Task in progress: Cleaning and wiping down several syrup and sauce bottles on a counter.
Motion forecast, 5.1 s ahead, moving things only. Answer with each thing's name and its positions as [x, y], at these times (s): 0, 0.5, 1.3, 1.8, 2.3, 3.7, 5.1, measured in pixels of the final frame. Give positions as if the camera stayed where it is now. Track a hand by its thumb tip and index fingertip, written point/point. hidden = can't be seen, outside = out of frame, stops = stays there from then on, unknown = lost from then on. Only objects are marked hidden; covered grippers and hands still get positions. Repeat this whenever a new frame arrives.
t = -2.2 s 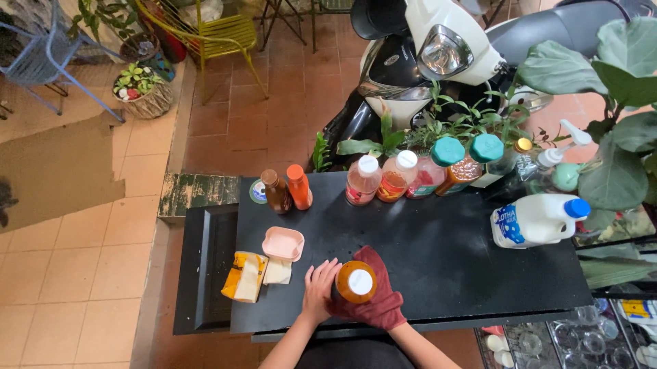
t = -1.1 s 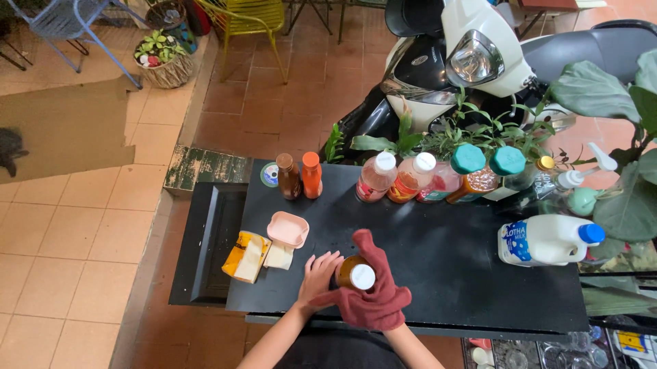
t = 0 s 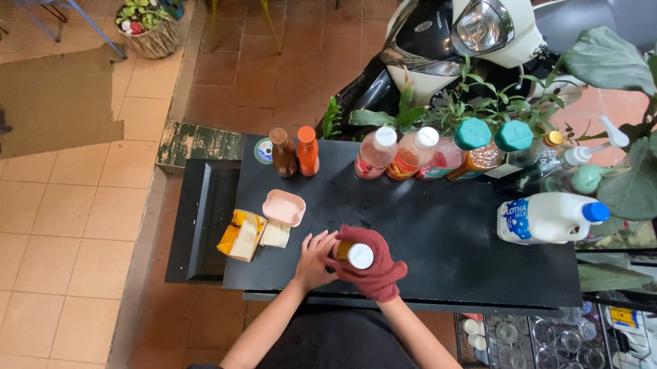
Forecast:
left hand: [344, 272]/[338, 238] [339, 275]/[339, 237] [347, 273]/[339, 236] [346, 272]/[338, 235] [344, 271]/[338, 236] [343, 270]/[339, 236] [355, 265]/[368, 245]
right hand: [333, 266]/[345, 235] [331, 277]/[349, 232] [330, 253]/[341, 233] [329, 251]/[342, 230] [328, 255]/[348, 228] [326, 259]/[351, 225] [341, 265]/[350, 233]

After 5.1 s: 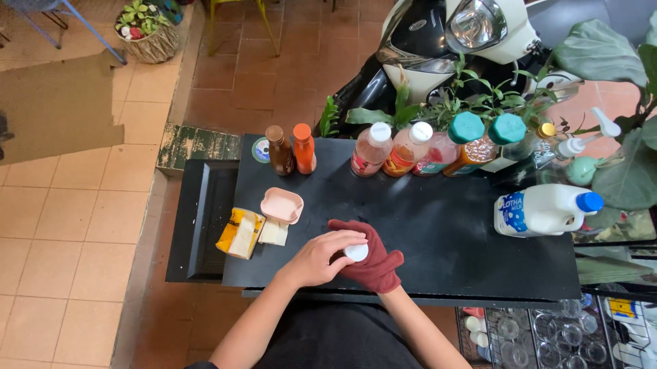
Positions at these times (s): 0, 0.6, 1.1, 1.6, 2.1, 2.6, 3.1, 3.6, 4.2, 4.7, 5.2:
amber syrup bottle with white cap and pink label: [348, 252] [346, 256] [346, 256] [348, 262] [348, 259] [349, 258] [348, 259] [347, 260] [353, 258] [349, 257] [338, 235]
maroon cloth: [376, 261] [376, 261] [374, 268] [375, 265] [381, 261] [384, 253] [385, 263] [374, 267] [378, 273] [374, 264] [362, 247]
left hand: [349, 260]/[363, 240] [353, 270]/[356, 242] [359, 271]/[354, 245] [364, 274]/[361, 250] [353, 269]/[361, 243] [354, 268]/[361, 247] [354, 271]/[360, 247] [355, 273]/[358, 248] [353, 272]/[356, 248] [354, 266]/[359, 249] [351, 244]/[347, 218]
right hand: [336, 260]/[345, 229] [330, 259]/[333, 236] [337, 250]/[340, 225] [334, 258]/[335, 238] [340, 270]/[335, 238] [362, 273]/[354, 246] [347, 277]/[338, 231] [331, 257]/[333, 248] [336, 268]/[352, 237] [334, 254]/[333, 233] [333, 234]/[337, 208]

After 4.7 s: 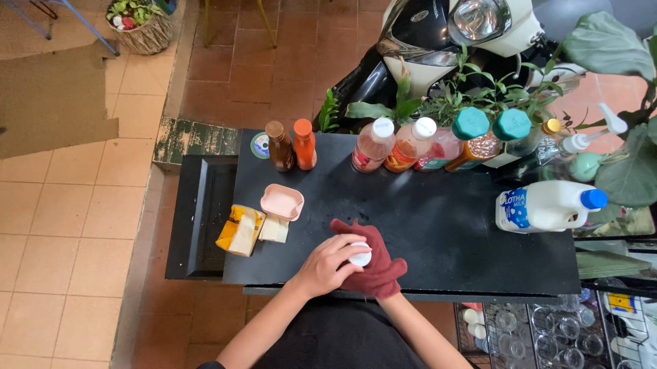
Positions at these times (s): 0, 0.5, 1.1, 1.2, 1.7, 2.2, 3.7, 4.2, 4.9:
amber syrup bottle with white cap and pink label: [353, 256] [342, 234] [343, 235] [345, 236] [342, 236] [343, 235] [341, 248] stops
maroon cloth: [379, 263] [366, 246] [369, 255] [368, 254] [368, 248] [370, 248] [369, 260] stops
left hand: [359, 267]/[364, 249] [356, 244]/[352, 218] [363, 244]/[347, 219] [359, 245]/[358, 217] [355, 245]/[349, 223] [358, 245]/[344, 226] [352, 251]/[346, 233] [319, 248]/[324, 232] [323, 253]/[328, 236]
right hand: [338, 253]/[337, 232] [336, 233]/[341, 206] [337, 244]/[340, 223] [333, 247]/[339, 218] [332, 237]/[339, 213] [334, 236]/[343, 213] [327, 247]/[332, 236] [317, 257]/[344, 212] [323, 255]/[334, 221]

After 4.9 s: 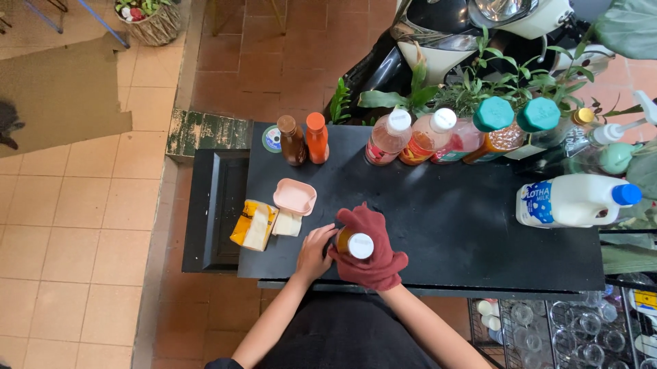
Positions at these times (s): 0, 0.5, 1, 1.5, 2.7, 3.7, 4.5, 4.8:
amber syrup bottle with white cap and pink label: [351, 243] [355, 242] [353, 243] [355, 242] [361, 258] [344, 246] [356, 230] [351, 232]
maroon cloth: [377, 256] [380, 260] [379, 256] [380, 260] [391, 248] [395, 270] [367, 237] [367, 241]
left hand: [331, 247]/[335, 230] [329, 245]/[336, 228] [331, 248]/[336, 229] [328, 243]/[334, 229] [346, 271]/[344, 244] [350, 253]/[343, 234] [371, 237]/[369, 217] [366, 240]/[358, 211]
right hand: [331, 250]/[341, 216] [337, 264]/[354, 222] [332, 248]/[345, 214] [332, 253]/[348, 217] [385, 238]/[357, 231] [361, 263]/[363, 237] [345, 239]/[348, 209] [339, 246]/[345, 214]

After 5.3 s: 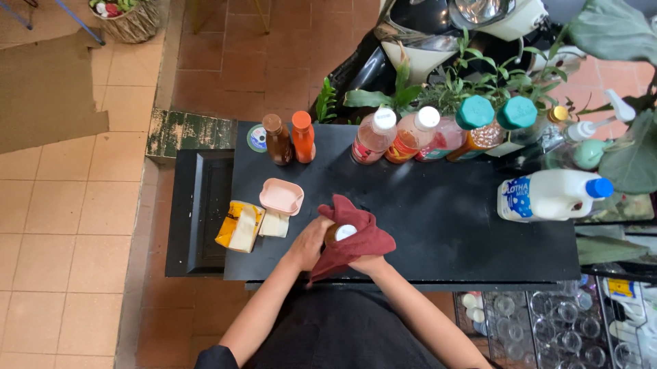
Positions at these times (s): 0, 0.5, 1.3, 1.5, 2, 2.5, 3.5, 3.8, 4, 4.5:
maroon cloth: [359, 239] [371, 244] [369, 246] [370, 250] [367, 243] [372, 253] [372, 253] [367, 246] [366, 244] [379, 239]
right hand: [326, 249]/[330, 209] [323, 254]/[340, 199] [322, 248]/[332, 208] [321, 252]/[338, 205] [329, 240]/[335, 213] [325, 256]/[345, 205] [331, 257]/[345, 207] [323, 243]/[327, 220] [318, 242]/[328, 220] [346, 257]/[346, 216]

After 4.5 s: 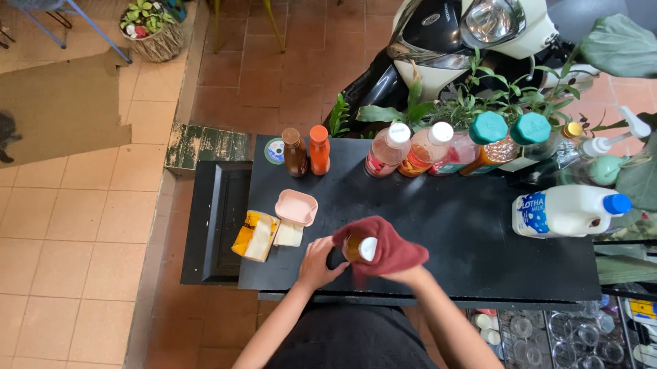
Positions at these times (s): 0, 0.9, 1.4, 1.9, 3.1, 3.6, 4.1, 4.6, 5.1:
amber syrup bottle with white cap and pink label: [356, 248] [354, 246] [358, 246] [355, 247] [347, 214] [337, 167] [335, 172] [335, 172] hidden
maroon cloth: [389, 250] [390, 257] [387, 262] [387, 261] [434, 270] [431, 288] [422, 299] [425, 289] [414, 366]
left hand: [346, 263]/[340, 240] [342, 262]/[338, 239] [342, 266]/[338, 241] [354, 258]/[351, 226] [376, 220]/[370, 201] [374, 165]/[362, 145] [383, 260]/[376, 261] outside outside
right hand: [356, 267]/[357, 226] [349, 259]/[364, 223] [336, 262]/[367, 209] [348, 263]/[359, 227] [415, 269]/[426, 232] [422, 293]/[412, 270] [419, 305]/[428, 281] [412, 274]/[408, 281] outside

